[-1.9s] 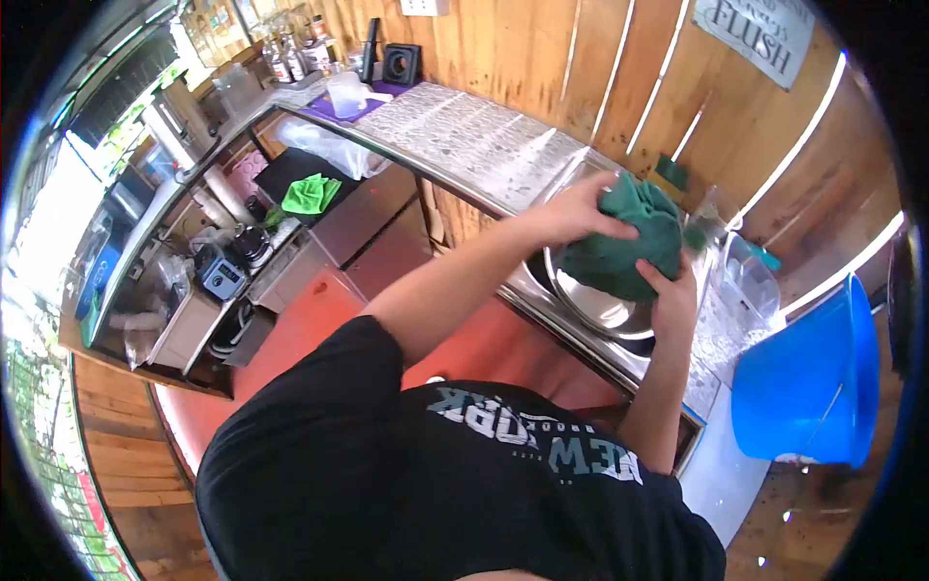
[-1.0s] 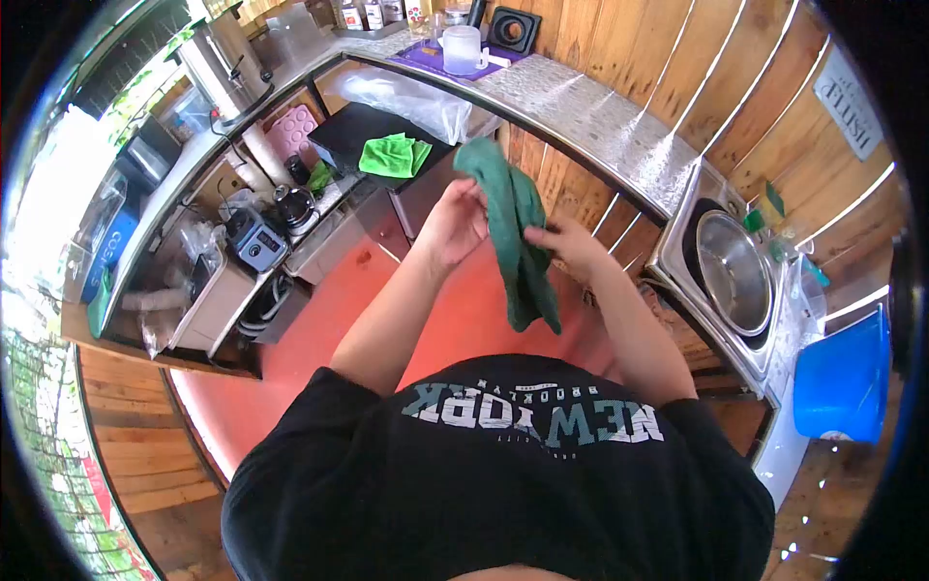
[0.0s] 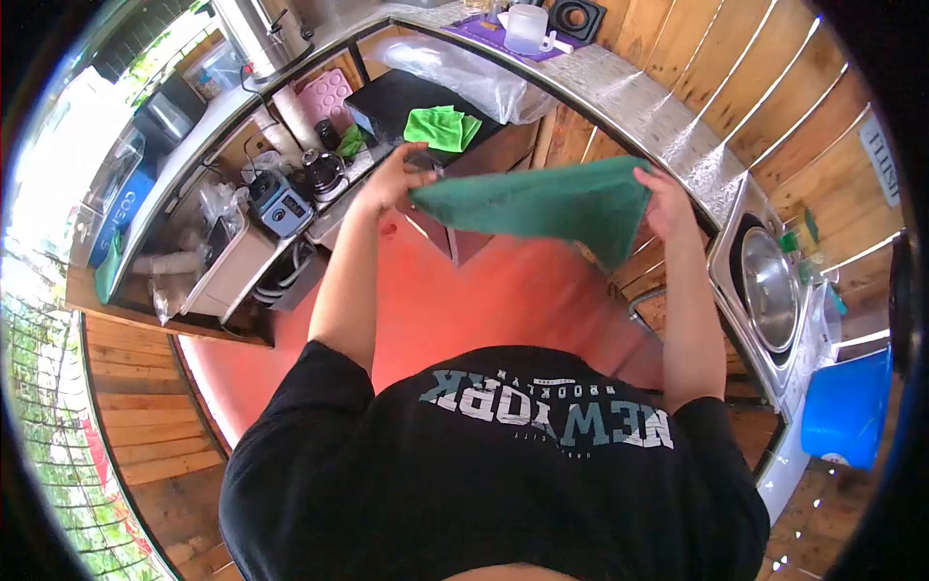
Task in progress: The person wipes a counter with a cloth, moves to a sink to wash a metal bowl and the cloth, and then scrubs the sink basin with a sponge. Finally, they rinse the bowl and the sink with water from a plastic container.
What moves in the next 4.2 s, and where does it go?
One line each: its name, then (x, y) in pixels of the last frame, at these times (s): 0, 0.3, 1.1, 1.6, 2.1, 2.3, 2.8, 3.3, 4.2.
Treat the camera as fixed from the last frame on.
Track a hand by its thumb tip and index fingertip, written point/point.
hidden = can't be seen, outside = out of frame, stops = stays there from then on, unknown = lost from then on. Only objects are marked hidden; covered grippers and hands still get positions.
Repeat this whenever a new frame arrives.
dark green cloth: (544, 203) (539, 171) (594, 146) (621, 235) (643, 323) (629, 302) (628, 247) (661, 300) (809, 377)
left hand: (436, 175)/(428, 148) (435, 149)/(442, 122) (463, 83)/(462, 66) (574, 146)/(572, 138) (663, 301)/(677, 292) (647, 267)/(658, 266) (612, 210)/(608, 200) (639, 282)/(659, 251) (763, 251)/(761, 229)
right hand: (640, 167)/(628, 158) (660, 139)/(651, 135) (707, 174)/(708, 156) (693, 235)/(705, 228) (683, 311)/(702, 289) (665, 328)/(678, 307) (670, 264)/(660, 253) (683, 340)/(712, 309) (818, 386)/(829, 386)

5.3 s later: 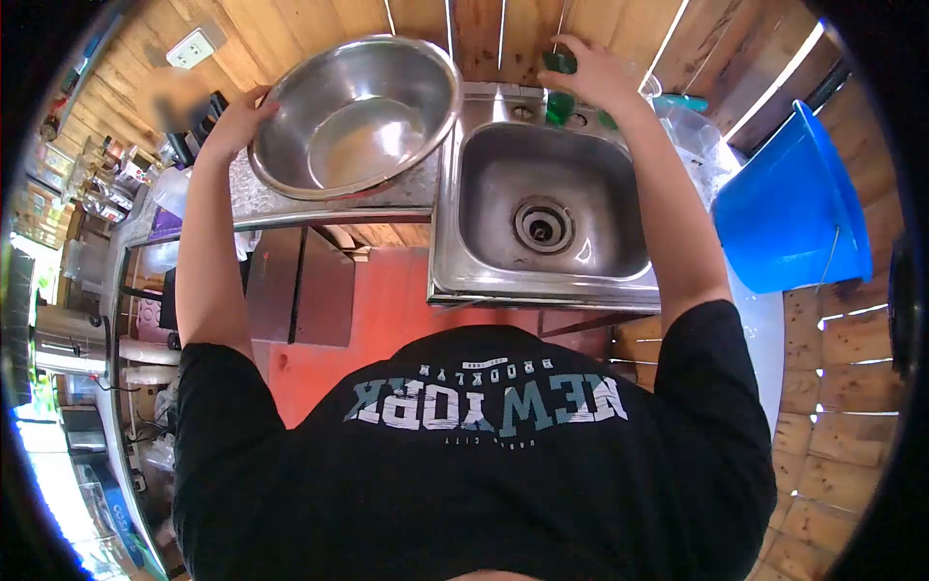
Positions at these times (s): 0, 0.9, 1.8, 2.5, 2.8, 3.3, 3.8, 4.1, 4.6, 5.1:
yellow and green sponge: (559, 64) (620, 88) (589, 135) (564, 138) (564, 138) (564, 140) (564, 136) (561, 143) (585, 133) (593, 145)
small clear cup of green soap: (559, 105) (559, 105) (565, 95) (560, 105) (559, 108) (557, 110) (553, 109) (550, 108) (528, 86) (533, 91)
left hand: (276, 104)/(277, 94) (326, 71)/(303, 48) (577, 113)/(574, 74) (563, 131)/(577, 94) (561, 134)/(577, 99) (559, 137)/(577, 100) (558, 133)/(572, 96) (551, 130)/(563, 90) (558, 85)/(521, 62) (565, 96)/(525, 65)
right hand: (552, 75)/(566, 44) (638, 87)/(639, 71) (626, 131)/(600, 117) (599, 134)/(574, 122) (599, 134)/(574, 121) (601, 132)/(576, 122) (598, 130)/(574, 123) (593, 128)/(569, 126) (628, 119)/(589, 110) (609, 127)/(600, 118)

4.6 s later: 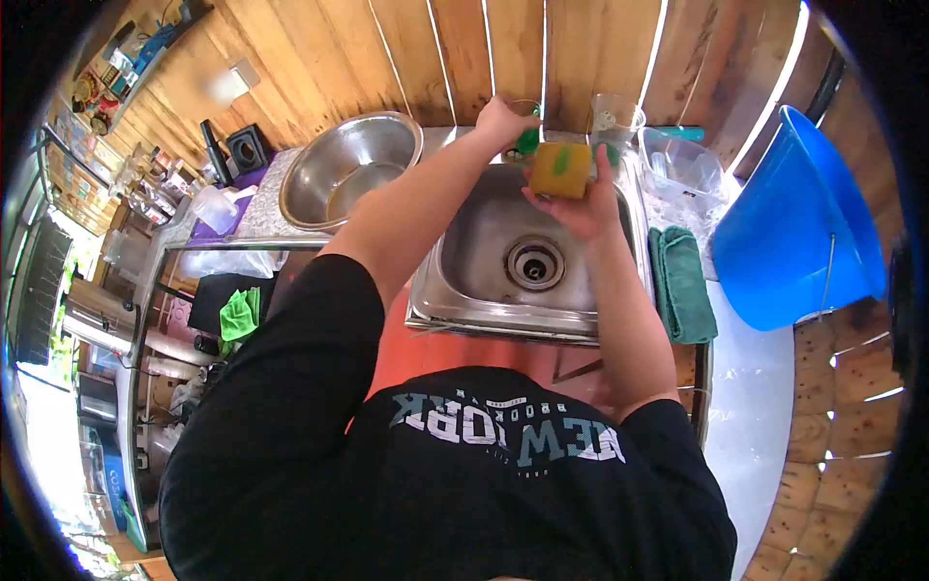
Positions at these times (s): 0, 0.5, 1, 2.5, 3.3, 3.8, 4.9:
yellow and green sponge: (560, 170) (578, 182) (573, 188) (571, 178) (569, 223) (523, 231) (497, 247)
left hand: (540, 125)/(509, 106) (550, 136)/(516, 109) (525, 109)/(525, 100) (460, 256)/(462, 249) (438, 256)/(436, 245) stops
right hand: (593, 151)/(554, 146) (585, 163)/(579, 155) (574, 178)/(574, 167) (583, 160)/(561, 162) (573, 235)/(583, 215) (524, 234)/(529, 229) (501, 261)/(494, 250)

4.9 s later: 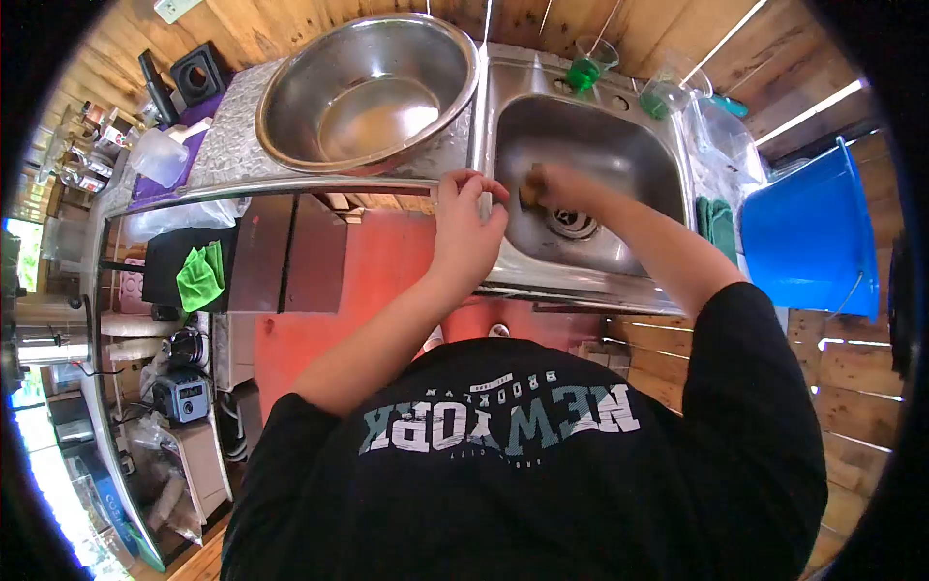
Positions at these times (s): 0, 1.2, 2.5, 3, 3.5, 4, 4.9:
yellow and green sponge: (533, 187) (531, 187) (604, 215) (540, 187) (546, 181) (572, 183) (595, 231)
right hand: (537, 204)/(528, 190) (543, 207)/(536, 191) (608, 224)/(601, 215) (557, 197)/(550, 183) (558, 188)/(552, 179) (581, 194)/(575, 184) (610, 242)/(601, 235)

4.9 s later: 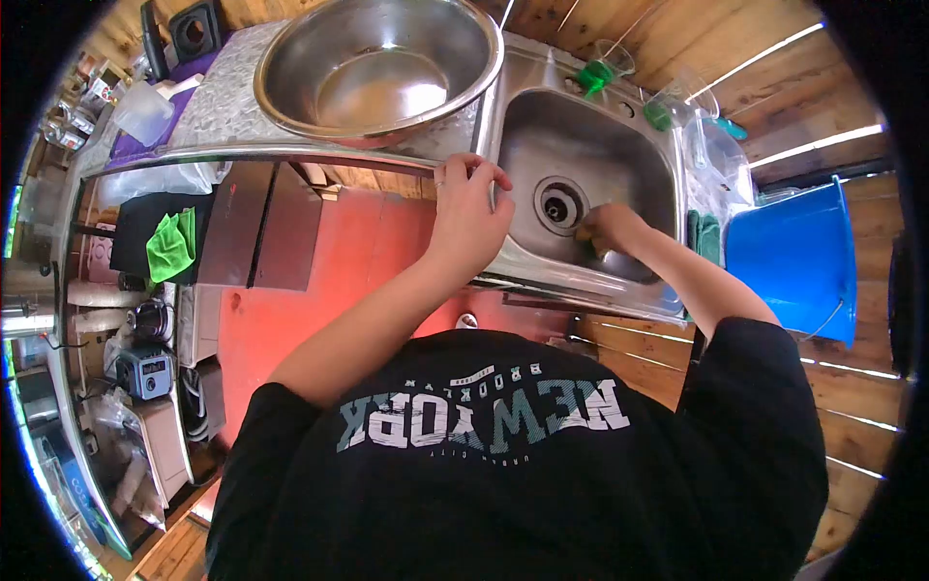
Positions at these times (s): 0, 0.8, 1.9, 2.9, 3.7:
yellow and green sponge: (585, 231) (552, 206) (558, 201) stops
right hand: (599, 244)/(591, 235) (553, 222)/(555, 214) (562, 205)/(567, 198) (557, 208)/(557, 202) (569, 205)/(568, 200)

